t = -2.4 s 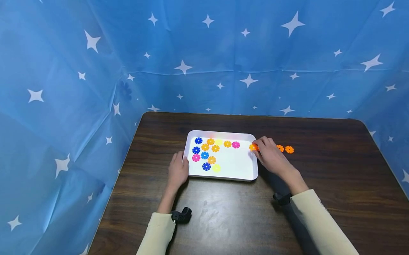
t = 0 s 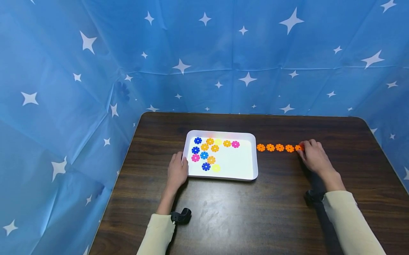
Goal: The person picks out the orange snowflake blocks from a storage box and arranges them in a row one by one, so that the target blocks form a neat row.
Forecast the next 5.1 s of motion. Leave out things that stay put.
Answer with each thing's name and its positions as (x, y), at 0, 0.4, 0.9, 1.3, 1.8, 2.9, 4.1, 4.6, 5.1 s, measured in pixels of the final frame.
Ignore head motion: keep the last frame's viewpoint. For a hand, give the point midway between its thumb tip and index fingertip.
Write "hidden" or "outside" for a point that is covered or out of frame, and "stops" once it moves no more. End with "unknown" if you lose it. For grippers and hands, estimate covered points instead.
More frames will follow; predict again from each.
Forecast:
right hand: (289, 146) (289, 146) (290, 147) (284, 146) (270, 145) (242, 142) (225, 142) (221, 142) (221, 144)

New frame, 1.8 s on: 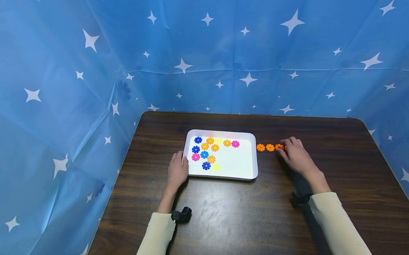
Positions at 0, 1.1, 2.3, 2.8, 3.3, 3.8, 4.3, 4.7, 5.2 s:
orange snowflake block: (227, 143) (227, 143) (227, 143) (227, 143) (227, 144) (227, 145) (228, 146) (233, 144) (243, 144)
right hand: (270, 145) (242, 142) (225, 141) (221, 142) (221, 144) (221, 144) (221, 145) (226, 144) (235, 144)

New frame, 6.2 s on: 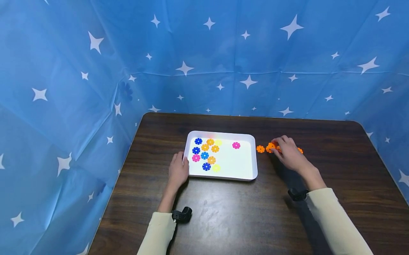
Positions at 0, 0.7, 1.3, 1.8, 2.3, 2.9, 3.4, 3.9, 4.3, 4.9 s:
orange snowflake block: (272, 146) (293, 147) (302, 148) (307, 150) stops
right hand: (263, 145) (283, 146) (291, 146) (296, 148) (296, 149) (294, 148) (275, 146) (259, 146) (247, 147) (229, 149)

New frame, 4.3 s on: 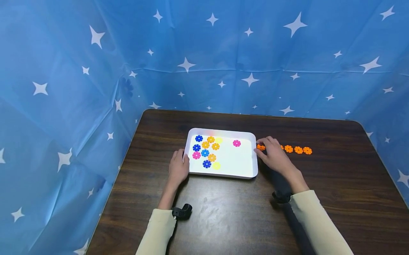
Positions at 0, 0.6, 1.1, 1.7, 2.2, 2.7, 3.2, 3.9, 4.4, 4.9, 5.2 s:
orange snowflake block: (212, 157) (212, 157) (212, 157) (212, 157) (212, 157) (212, 157) (215, 155) (226, 151) (241, 147) (255, 147) (262, 147)
right hand: (248, 145) (229, 147) (216, 152) (209, 155) (207, 156) (207, 155) (211, 154) (220, 150) (235, 148) (247, 147) (254, 147)

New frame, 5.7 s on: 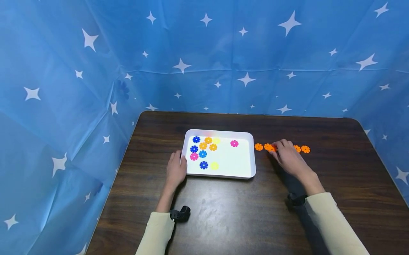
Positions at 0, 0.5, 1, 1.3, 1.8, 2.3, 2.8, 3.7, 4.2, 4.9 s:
orange snowflake block: (272, 148) (283, 148) (295, 147) (301, 147) (311, 147) (314, 148) stops
right hand: (263, 147) (274, 147) (285, 147) (291, 147) (300, 147) (304, 148) (303, 146) (285, 147) (272, 145) (245, 144)

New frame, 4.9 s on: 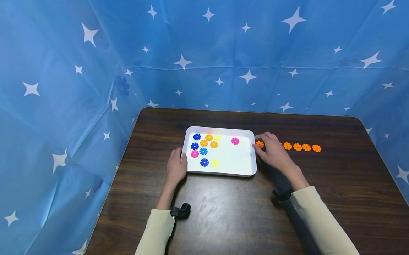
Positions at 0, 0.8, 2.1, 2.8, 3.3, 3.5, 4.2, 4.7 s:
orange snowflake block: (214, 145) (214, 145) (214, 146) (217, 145) (230, 144) (236, 143) (249, 143) (260, 142)
right hand: (246, 142) (221, 145) (209, 145) (212, 145) (224, 144) (229, 143) (242, 143) (253, 142)

